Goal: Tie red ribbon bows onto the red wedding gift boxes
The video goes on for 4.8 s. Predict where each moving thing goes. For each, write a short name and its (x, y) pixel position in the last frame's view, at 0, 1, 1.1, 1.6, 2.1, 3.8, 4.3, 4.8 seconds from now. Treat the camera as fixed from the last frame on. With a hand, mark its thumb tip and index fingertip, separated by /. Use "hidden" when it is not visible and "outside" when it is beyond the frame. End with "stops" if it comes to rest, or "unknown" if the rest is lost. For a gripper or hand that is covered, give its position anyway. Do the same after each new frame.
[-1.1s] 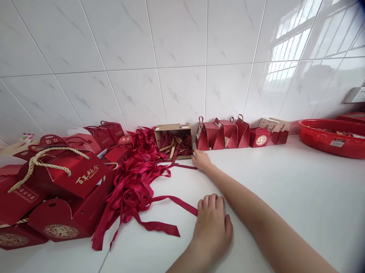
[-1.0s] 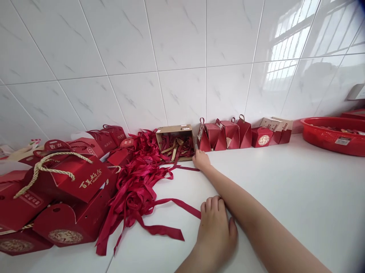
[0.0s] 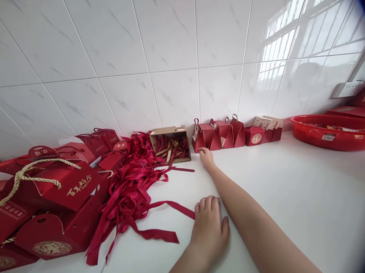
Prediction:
pile of red satin ribbons: (130, 187) (127, 185) (127, 183) (133, 173) (130, 170) (129, 174) stops
left hand: (223, 218)/(225, 204) (152, 219)/(137, 201) (147, 217)/(132, 198) (150, 190)/(140, 183) (141, 195)/(139, 187) (144, 195)/(141, 193) stops
right hand: (197, 152)/(199, 149) (222, 186)/(222, 173) (221, 188)/(224, 172) (219, 186)/(220, 171) (172, 182)/(168, 182) (138, 173)/(136, 173) unknown

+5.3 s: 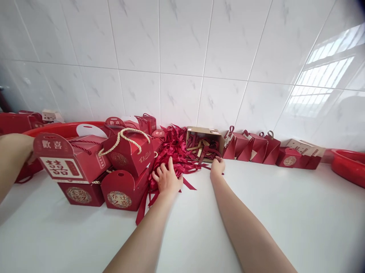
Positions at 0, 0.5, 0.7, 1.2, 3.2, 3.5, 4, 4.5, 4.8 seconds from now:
pile of red satin ribbons: (171, 155) (174, 163) (174, 163) (172, 160) (175, 163) stops
long red satin ribbon: hidden hidden hidden hidden (273, 206) (303, 202) stops
red gift box with red cord: hidden hidden hidden hidden outside (181, 265) (297, 189) stops
red gift box with gold rope: (130, 153) (130, 153) (130, 153) (130, 153) (130, 153) (130, 153) (130, 153) (141, 150) (169, 135)
left hand: (180, 174)/(171, 160) (198, 186)/(203, 182) (198, 190)/(201, 189) (191, 184)/(188, 178) (92, 245)/(47, 229) (162, 272)/(128, 229) (266, 254)/(244, 193) (153, 153)/(124, 134) (169, 145)/(145, 122)

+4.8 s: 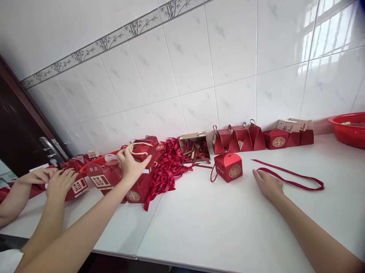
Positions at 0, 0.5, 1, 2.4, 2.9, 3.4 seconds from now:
red gift box with gold rope: (145, 152) (203, 170) stops
red gift box with rounded flaps: (137, 190) (137, 190) (139, 185) (197, 167) stops
pinkish-red double-happiness gift box: (105, 176) (105, 176) (105, 176) hidden hidden (101, 195)
dark red gift box with gold rope and lettering: (115, 195) (115, 195) (115, 195) (115, 195) (115, 195) (117, 218)
left hand: (152, 157)/(135, 147) (191, 200)/(190, 165) (142, 190)/(132, 182) unknown
right hand: (254, 171)/(254, 181) (254, 172)/(253, 179) (256, 173)/(254, 178) (244, 179)/(246, 170) (247, 179)/(249, 171) (247, 179)/(249, 171)

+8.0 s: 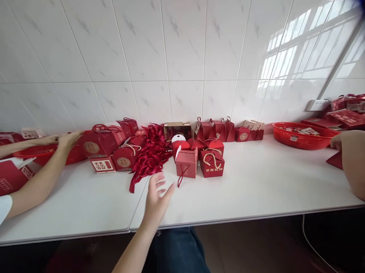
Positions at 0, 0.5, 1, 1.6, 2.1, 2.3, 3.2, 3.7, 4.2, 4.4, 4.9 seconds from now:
long red satin ribbon: hidden hidden (264, 241) (192, 236) (199, 242) (200, 239) (200, 240) (193, 248) (223, 220) (195, 216) (189, 217)
pinkish-red double-happiness gift box: (186, 163) (190, 156) (186, 181) (175, 205) (175, 207) (174, 207) (172, 214) (170, 223) (175, 213) (171, 216) (170, 222)
left hand: (173, 183)/(163, 174) (201, 162)/(190, 150) (181, 180)/(185, 178) (175, 212)/(183, 202) (176, 215)/(185, 207) (175, 213)/(184, 207) (178, 206)/(184, 201) (176, 197)/(185, 184) (161, 193)/(161, 186) (158, 193)/(159, 192) (156, 195)/(157, 195)

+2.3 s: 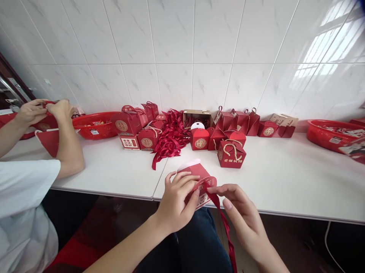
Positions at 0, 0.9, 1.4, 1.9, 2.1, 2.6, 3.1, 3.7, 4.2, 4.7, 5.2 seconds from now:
long red satin ribbon: (222, 215) (222, 215) (217, 219) (265, 198) (222, 193) (210, 195) (194, 177) (198, 173) (201, 175) (201, 179) (201, 181)
pinkish-red double-happiness gift box: (197, 184) (196, 188) (199, 194) (197, 189) (193, 191) (193, 195) (195, 199) (196, 195) (201, 195) stops
left hand: (196, 189)/(204, 186) (201, 183)/(206, 181) (204, 174)/(211, 164) (183, 171)/(182, 165) (180, 170)/(181, 170) (179, 172)/(179, 172) (181, 165)/(184, 175) (167, 164)/(167, 165) (184, 172)/(175, 184) (185, 175)/(172, 185) (185, 179)/(176, 190)
right hand: (224, 200)/(216, 193) (226, 193)/(219, 189) (218, 183)/(213, 176) outside/(346, 198) (215, 165)/(213, 176) (195, 175)/(197, 186) (196, 177)/(198, 188) (219, 183)/(217, 186) (233, 172)/(234, 180) (220, 177)/(233, 190) (219, 181)/(228, 193)

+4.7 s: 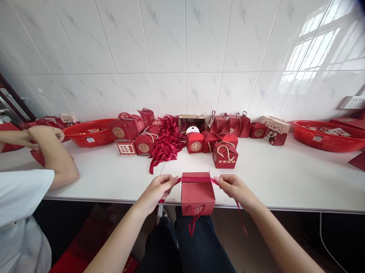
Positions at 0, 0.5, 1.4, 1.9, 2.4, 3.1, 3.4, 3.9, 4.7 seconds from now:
long red satin ribbon: (197, 179) (197, 182) (197, 174) (196, 176) (198, 177) (197, 141) (195, 148) (198, 157) (198, 181)
left hand: (181, 177)/(170, 187) (182, 180)/(174, 191) (153, 160)/(158, 158) (183, 123)/(187, 123) (186, 121)/(193, 123) (203, 144)/(200, 156) (188, 146)/(193, 138) (169, 151)/(169, 141) (190, 182)/(185, 173)
right hand: (214, 176)/(226, 188) (214, 180)/(223, 192) (235, 165)/(230, 167) (214, 132)/(214, 133) (218, 122)/(213, 127) (203, 139)/(202, 147) (206, 147)/(199, 148) (236, 154)/(232, 157) (204, 193)/(199, 166)

